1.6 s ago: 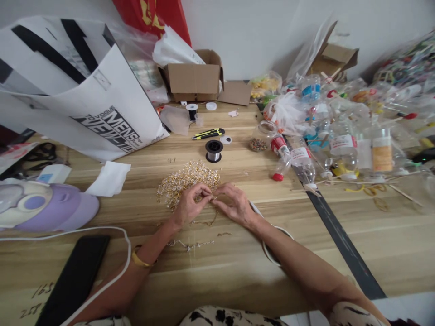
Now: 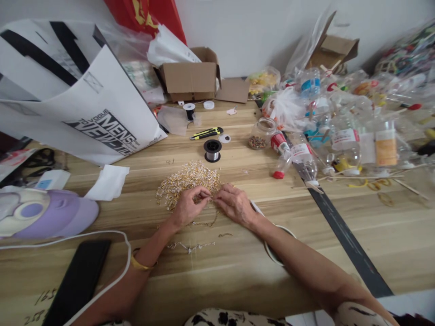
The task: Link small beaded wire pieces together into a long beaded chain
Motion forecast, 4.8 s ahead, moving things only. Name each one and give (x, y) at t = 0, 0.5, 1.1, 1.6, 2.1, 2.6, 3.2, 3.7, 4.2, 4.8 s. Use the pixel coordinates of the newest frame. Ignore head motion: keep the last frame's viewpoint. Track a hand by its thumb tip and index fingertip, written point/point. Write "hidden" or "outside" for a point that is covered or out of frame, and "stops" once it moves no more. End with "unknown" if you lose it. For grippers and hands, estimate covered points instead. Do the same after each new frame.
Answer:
left hand: (208, 198)/(210, 197) (202, 199)/(205, 199) (199, 199)/(201, 203) (198, 196)/(200, 201) (203, 200)/(207, 203) (199, 197)/(201, 201) (206, 199)/(207, 202) (206, 200)/(208, 202) (207, 199)/(207, 203) (206, 193)/(206, 196)

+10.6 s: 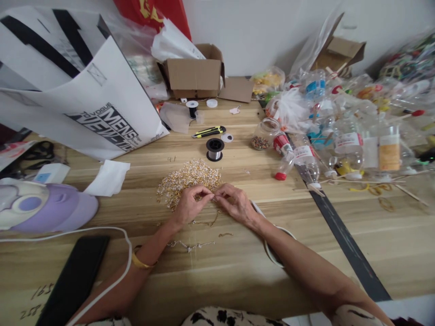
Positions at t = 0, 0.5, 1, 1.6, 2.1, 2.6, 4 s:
left hand: (213, 195)/(212, 199) (212, 195)/(211, 198) (200, 194)/(202, 196) (199, 195)/(200, 199) (198, 193)/(201, 196) (204, 199)/(207, 199) (196, 197)/(198, 201)

